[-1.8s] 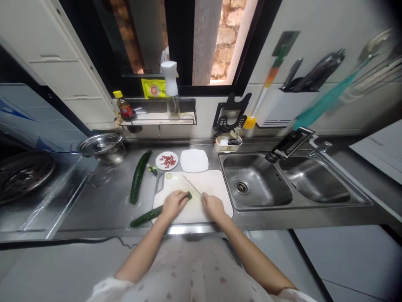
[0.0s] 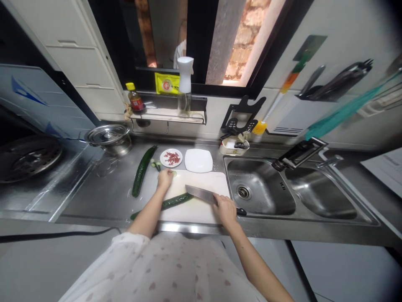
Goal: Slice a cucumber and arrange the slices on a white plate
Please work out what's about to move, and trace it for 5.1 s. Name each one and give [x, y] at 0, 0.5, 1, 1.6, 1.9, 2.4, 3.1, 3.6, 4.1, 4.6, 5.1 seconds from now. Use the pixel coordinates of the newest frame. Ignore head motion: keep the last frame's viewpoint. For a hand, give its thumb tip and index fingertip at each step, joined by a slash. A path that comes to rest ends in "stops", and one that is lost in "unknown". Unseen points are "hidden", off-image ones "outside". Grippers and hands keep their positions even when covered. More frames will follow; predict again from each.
kitchen knife with black handle: [210, 198] [211, 198] [211, 196] [207, 192] [204, 192] [198, 197] [196, 197] [200, 206] [198, 203] [194, 194] [197, 203]
left hand: [172, 173]/[172, 172] [172, 173]/[172, 172] [174, 175]/[175, 172] [181, 191]/[181, 191] [185, 195]/[186, 193] [189, 198]/[191, 194] stops
right hand: [215, 204]/[214, 195] [215, 204]/[214, 195] [217, 203]/[215, 197] [211, 198]/[208, 197] [205, 196]/[203, 198] [201, 200]/[201, 202] [200, 203]/[199, 203] [206, 214]/[204, 214] [203, 209]/[201, 210] [198, 201]/[196, 200] [203, 210]/[201, 210]

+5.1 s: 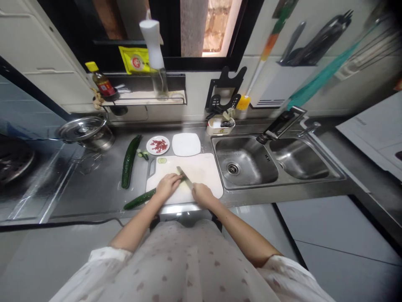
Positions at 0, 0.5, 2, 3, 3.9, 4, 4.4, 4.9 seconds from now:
kitchen knife with black handle: [189, 184] [184, 177] [186, 181] [187, 180] [186, 180] [186, 180] [184, 177] [188, 184]
right hand: [195, 189]/[193, 190] [190, 183]/[187, 182] [191, 185]/[189, 185] [191, 185]/[190, 185] [191, 185]/[189, 186] [191, 185]/[189, 185] [190, 183]/[188, 183] [194, 190]/[192, 190]

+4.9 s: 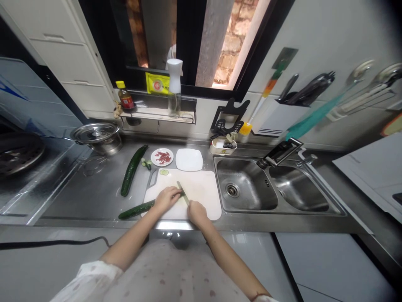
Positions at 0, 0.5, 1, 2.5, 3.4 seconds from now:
kitchen knife with black handle: [187, 200] [183, 191] [185, 196] [194, 213] [199, 201]
left hand: [179, 195]/[183, 192] [179, 194]/[183, 192] [179, 194]/[183, 192] [179, 194]/[182, 192] [173, 188]/[174, 185]
right hand: [192, 206]/[190, 206] [187, 197]/[185, 196] [190, 203]/[189, 203] [201, 223]/[199, 222] [204, 207]/[203, 204]

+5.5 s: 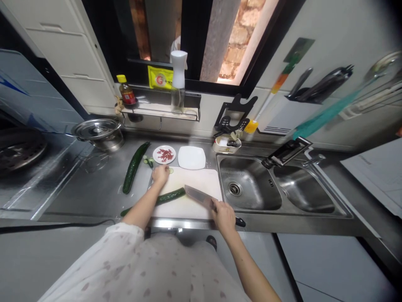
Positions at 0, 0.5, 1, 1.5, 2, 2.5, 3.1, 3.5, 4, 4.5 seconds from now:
kitchen knife with black handle: [208, 202] [206, 200] [201, 190] [196, 192] [192, 193] [191, 194] [191, 195] [189, 193] [187, 191] [186, 191]
right hand: [214, 209]/[212, 199] [213, 208]/[211, 198] [205, 196]/[202, 195] [197, 196]/[197, 198] [194, 198]/[194, 201] [194, 200]/[193, 202] [194, 201]/[193, 203] [193, 199]/[192, 199] [191, 198]/[190, 198] [190, 198]/[189, 198]

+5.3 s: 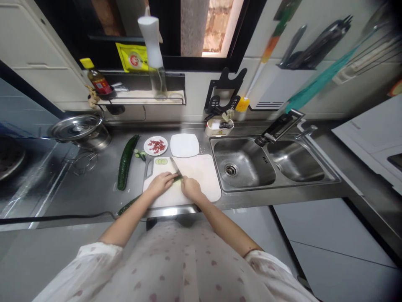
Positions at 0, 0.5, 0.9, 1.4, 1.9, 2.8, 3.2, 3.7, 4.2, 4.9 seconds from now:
kitchen knife with black handle: [180, 175] [185, 184] [181, 178] [183, 182] [181, 178] [181, 180] [180, 178] [182, 181] [180, 178] [182, 182]
right hand: [184, 182]/[184, 180] [190, 190]/[188, 190] [186, 185]/[184, 184] [188, 188]/[186, 187] [185, 185]/[183, 184] [186, 187]/[184, 186] [185, 185]/[183, 184] [186, 188]/[184, 187] [185, 185]/[183, 184] [187, 188]/[185, 187]

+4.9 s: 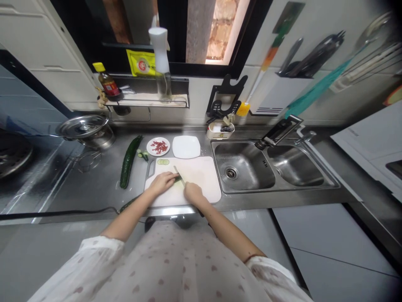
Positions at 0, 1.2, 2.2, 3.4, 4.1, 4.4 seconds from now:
kitchen knife with black handle: [183, 182] [185, 184] hidden [197, 185] [199, 189] [200, 189]
thin cucumber slice: hidden hidden hidden [187, 179] [185, 178] [177, 169]
left hand: [174, 179]/[180, 175] [174, 179]/[180, 174] [174, 179]/[180, 174] [181, 175]/[181, 170] [184, 177]/[183, 178] [175, 169]/[174, 169]

